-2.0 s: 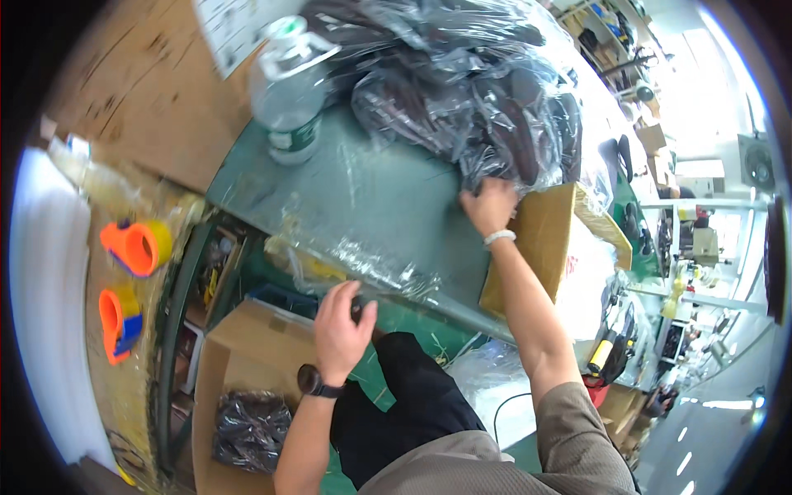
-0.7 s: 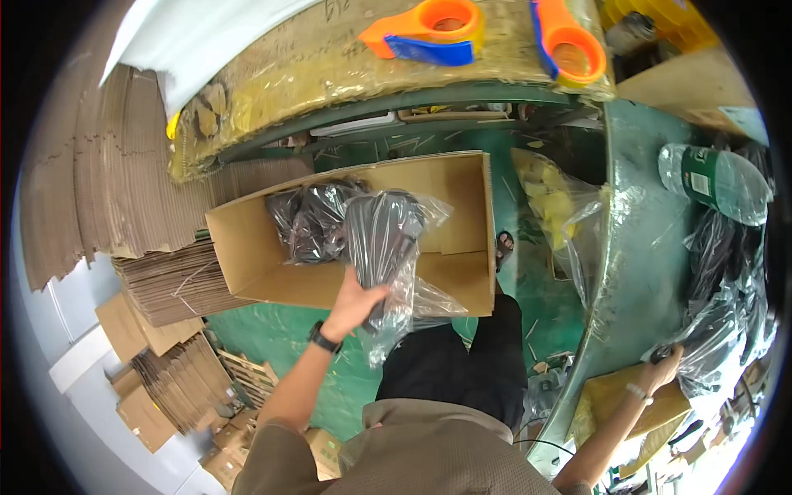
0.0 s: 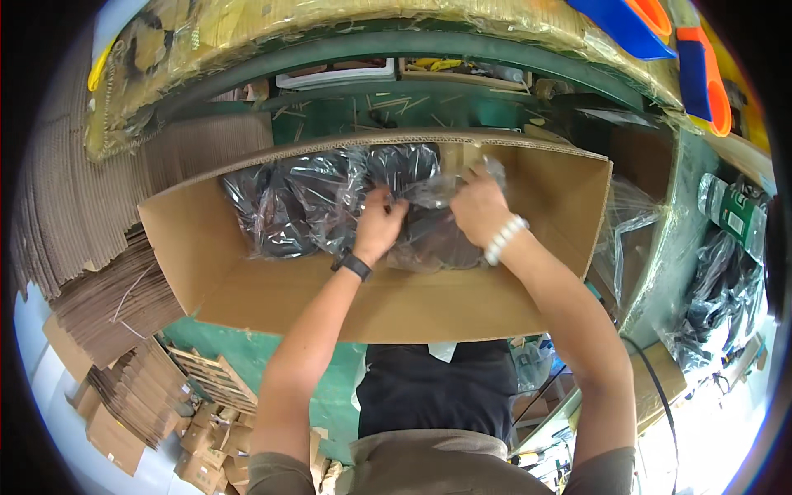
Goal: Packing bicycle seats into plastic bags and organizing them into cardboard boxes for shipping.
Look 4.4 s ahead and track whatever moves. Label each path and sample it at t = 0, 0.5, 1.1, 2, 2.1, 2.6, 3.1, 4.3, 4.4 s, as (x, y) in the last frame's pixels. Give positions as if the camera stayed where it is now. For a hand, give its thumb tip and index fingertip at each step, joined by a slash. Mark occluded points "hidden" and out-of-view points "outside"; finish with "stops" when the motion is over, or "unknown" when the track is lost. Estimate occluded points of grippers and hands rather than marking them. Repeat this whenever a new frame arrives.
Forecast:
black bicycle seat in clear bag: (439, 223) (437, 216) (428, 209) (426, 209) (426, 209) (426, 209) (420, 213) (400, 204) (400, 201)
black bicycle seat in clear bag: hidden hidden (687, 335) (568, 325) (531, 314) (470, 204) (466, 209) (464, 200) (465, 198)
left hand: (400, 201)/(381, 188) (453, 204)/(418, 187) (435, 201)/(405, 182) (472, 352)/(493, 300) (451, 313)/(476, 266) (456, 256)/(455, 232) (436, 234)/(416, 194) (396, 204)/(383, 170) (395, 203)/(382, 169)
right hand: (465, 215)/(466, 208) (635, 284)/(643, 273) (691, 350)/(694, 346) (622, 335)/(629, 288) (572, 308)/(567, 260) (468, 218)/(502, 200) (470, 199)/(506, 184) (422, 221)/(445, 186) (420, 219)/(443, 183)

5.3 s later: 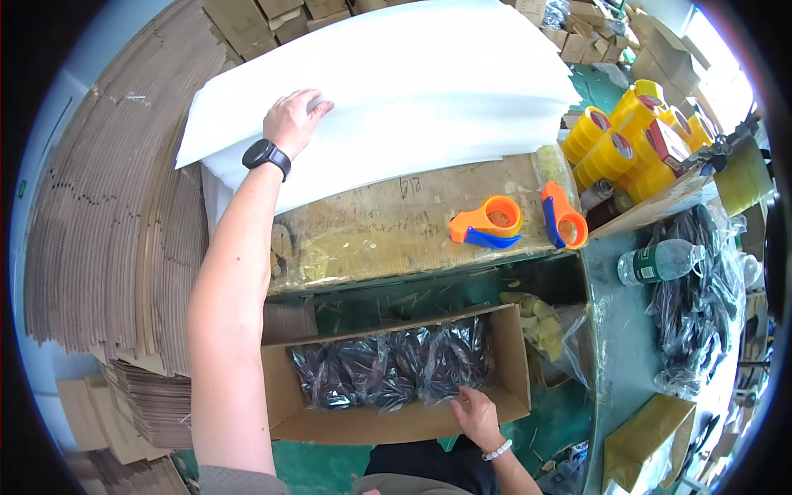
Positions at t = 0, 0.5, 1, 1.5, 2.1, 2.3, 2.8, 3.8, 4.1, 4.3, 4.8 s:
white foam sheet: (384, 80) (351, 150) (401, 375) stops
black bicycle seat in clear bag: hidden hidden hidden hidden hidden hidden hidden (645, 379) (622, 387) (616, 396) (387, 418)
black bicycle seat in clear bag: hidden hidden hidden hidden hidden hidden hidden (666, 362) (647, 371) (648, 355) (651, 341)
left hand: (331, 105)/(315, 94) (335, 199)/(344, 182) (375, 410)/(375, 409) (383, 402)/(379, 393) (434, 378)/(430, 373) (507, 383)/(501, 381) (623, 394)/(619, 390) (616, 379)/(638, 363) (591, 403)/(603, 379) (591, 429)/(584, 407) (384, 426)/(388, 425)
right hand: (452, 404)/(461, 390) (519, 369)/(583, 344) (451, 402)/(449, 395) (435, 398)/(442, 386) (624, 357)/(635, 351) (670, 327)/(684, 323) (676, 328)/(681, 329) (667, 371)/(669, 362) (666, 366)/(671, 350) (655, 374)/(668, 353) (659, 367)/(670, 351)

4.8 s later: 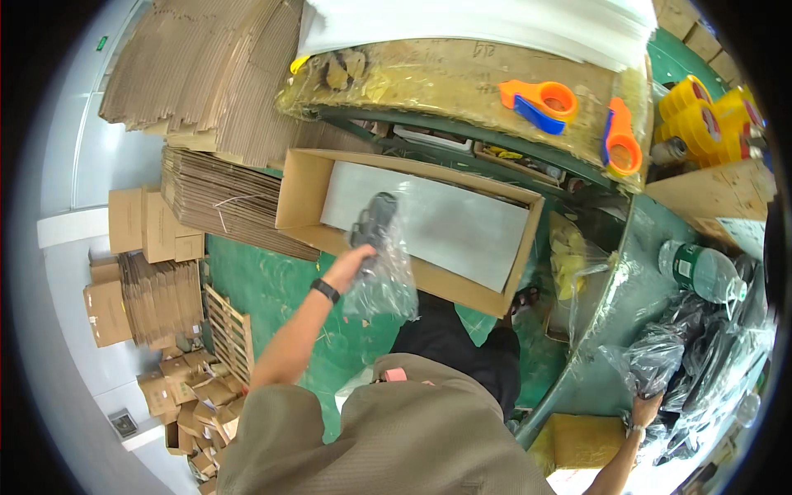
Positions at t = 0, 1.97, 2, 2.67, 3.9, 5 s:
black bicycle seat in clear bag: (376, 241) (336, 196) stops
black bicycle seat in clear bag: (652, 359) (361, 202) stops
black bicycle seat in clear bag: hidden hidden hidden (676, 330) (396, 224) (405, 224)
black bicycle seat in clear bag: hidden hidden hidden hidden (645, 352) (444, 222)
left hand: (372, 251)/(377, 254) (359, 208)/(352, 206) (359, 206)/(351, 203) (461, 239)/(463, 230) (385, 260)/(365, 243) (399, 236)/(392, 223)
right hand: (642, 393)/(659, 386) (392, 259)/(403, 259) (395, 260)/(405, 261) (619, 351)/(633, 362) (628, 352)/(630, 367) (435, 240)/(445, 241)

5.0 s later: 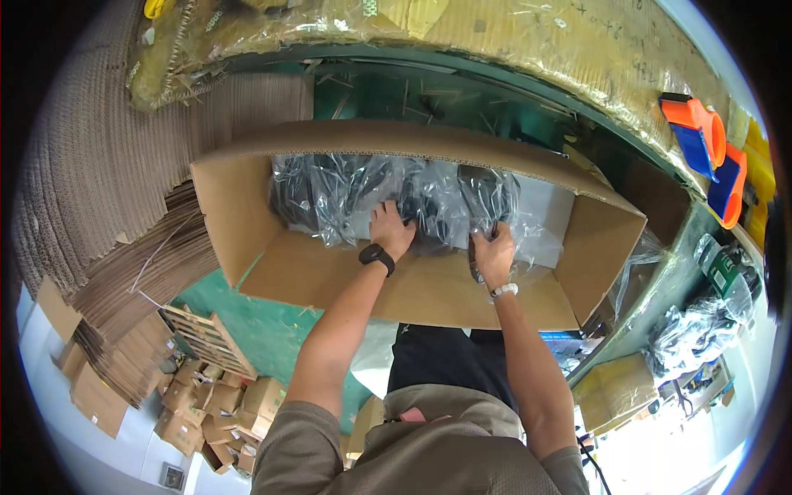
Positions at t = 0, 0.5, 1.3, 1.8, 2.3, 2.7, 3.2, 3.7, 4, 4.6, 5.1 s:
black bicycle seat in clear bag: (418, 204) (385, 195) (395, 194) stops
black bicycle seat in clear bag: (489, 208) (447, 198) (441, 181) stops
black bicycle seat in clear bag: hidden hidden (670, 312) (656, 322) (649, 325) (649, 325) (637, 343) (641, 362) (532, 289) (485, 214) (479, 215)
black bicycle seat in clear bag: hidden hidden (655, 367) (655, 367) (655, 367) (655, 367) (645, 355) (634, 361) (634, 336) (553, 223) (535, 218)
small cardboard box of plastic bags: (616, 396) (616, 396) (616, 396) (616, 396) (589, 386) (552, 404) (604, 404) stops
left hand: (408, 220)/(392, 202) (381, 210)/(371, 200) (586, 290)/(589, 283) (659, 339)/(670, 325) (620, 390)/(631, 366) (623, 399)/(630, 386) (629, 350)/(638, 331) (620, 381)/(628, 359) (544, 292)/(535, 272) (492, 206)/(484, 191) (534, 235)/(527, 201)
right hand: (478, 233)/(490, 231) (422, 224)/(436, 220) (657, 315)/(671, 331) (654, 341)/(666, 338) (565, 414)/(557, 418) (563, 445)/(562, 449) (643, 360)/(641, 354) (644, 361)/(646, 350) (624, 350)/(634, 321) (559, 239)/(563, 211) (501, 283)/(500, 272)

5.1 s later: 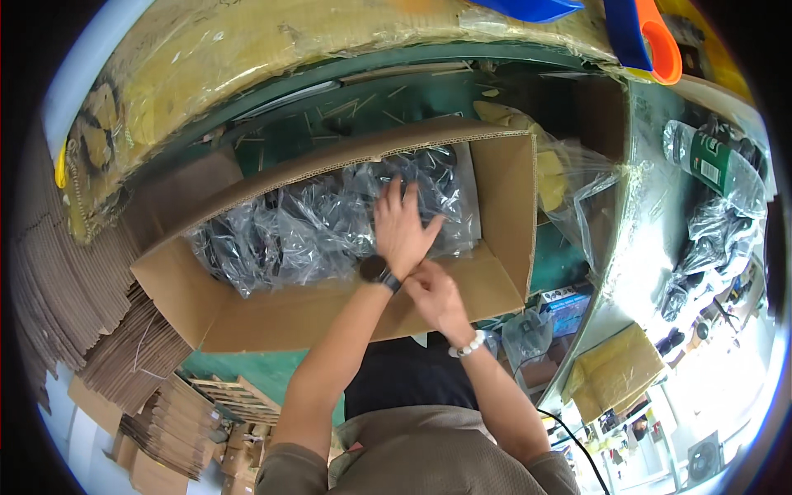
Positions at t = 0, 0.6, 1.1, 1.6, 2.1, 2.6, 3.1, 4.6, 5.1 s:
black bicycle seat in clear bag: (303, 233) (303, 233) (285, 235) (297, 229) (295, 232) (295, 234) (289, 232) (281, 240) (281, 240)
black bicycle seat in clear bag: (431, 198) (417, 183) (424, 179) (430, 181) (432, 180) (454, 180) (426, 191) (387, 184) (405, 181)
black bicycle seat in clear bag: hidden hidden hidden hidden hidden hidden hidden (685, 194) (685, 252)
left hand: (439, 216)/(413, 184) (441, 198)/(423, 161) (300, 237)/(273, 231) (316, 233)/(280, 222) (315, 230)/(287, 223) (312, 228)/(286, 223) (302, 228)/(277, 226) (413, 217)/(399, 186) (421, 220)/(405, 196)
right hand: (411, 282)/(411, 270) (521, 230)/(536, 214) (527, 225)/(546, 213) (425, 215)/(443, 190) (410, 208)/(431, 185) (453, 199)/(461, 201) (411, 210)/(418, 203) (696, 203)/(685, 195) (688, 269)/(680, 262)

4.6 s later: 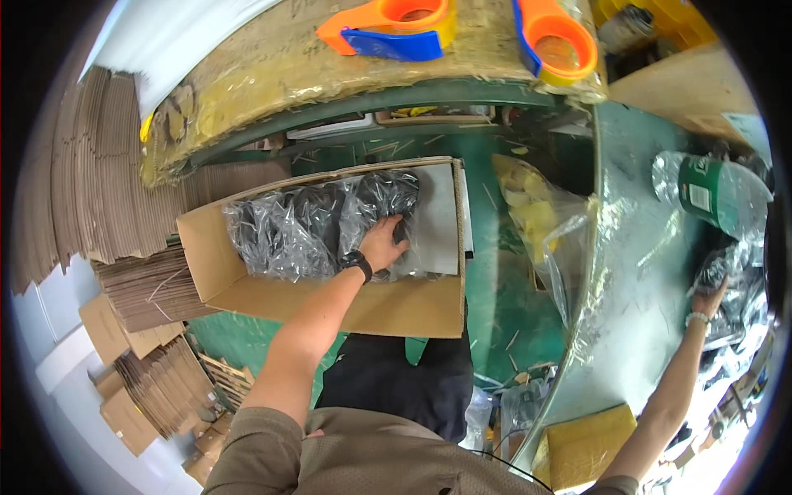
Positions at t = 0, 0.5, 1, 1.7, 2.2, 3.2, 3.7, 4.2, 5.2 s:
black bicycle seat in clear bag: (243, 235) (243, 235) (243, 235) (243, 235) (243, 235) (262, 231) (267, 240) (261, 236) (261, 236)
black bicycle seat in clear bag: (361, 223) (361, 223) (361, 223) (361, 223) (380, 230) (374, 230) (374, 230) (374, 230) (381, 233)
black bicycle seat in clear bag: (718, 272) (702, 336) (406, 250) (450, 225) (453, 224) (434, 223) stops
left hand: (409, 243)/(404, 214) (409, 244)/(401, 221) (391, 264)/(390, 246) (343, 282)/(347, 262) (393, 258)/(402, 247) (279, 233)/(262, 231) (275, 235)/(276, 245) (289, 223)/(283, 217) (344, 222)/(342, 203)
right hand: (728, 282)/(719, 274) (701, 356)/(695, 348) (418, 286)/(443, 282) (445, 243)/(468, 245) (441, 235)/(472, 235) (324, 229)/(339, 213) (331, 225)/(346, 211) (329, 229)/(342, 214) (365, 241)/(387, 222)

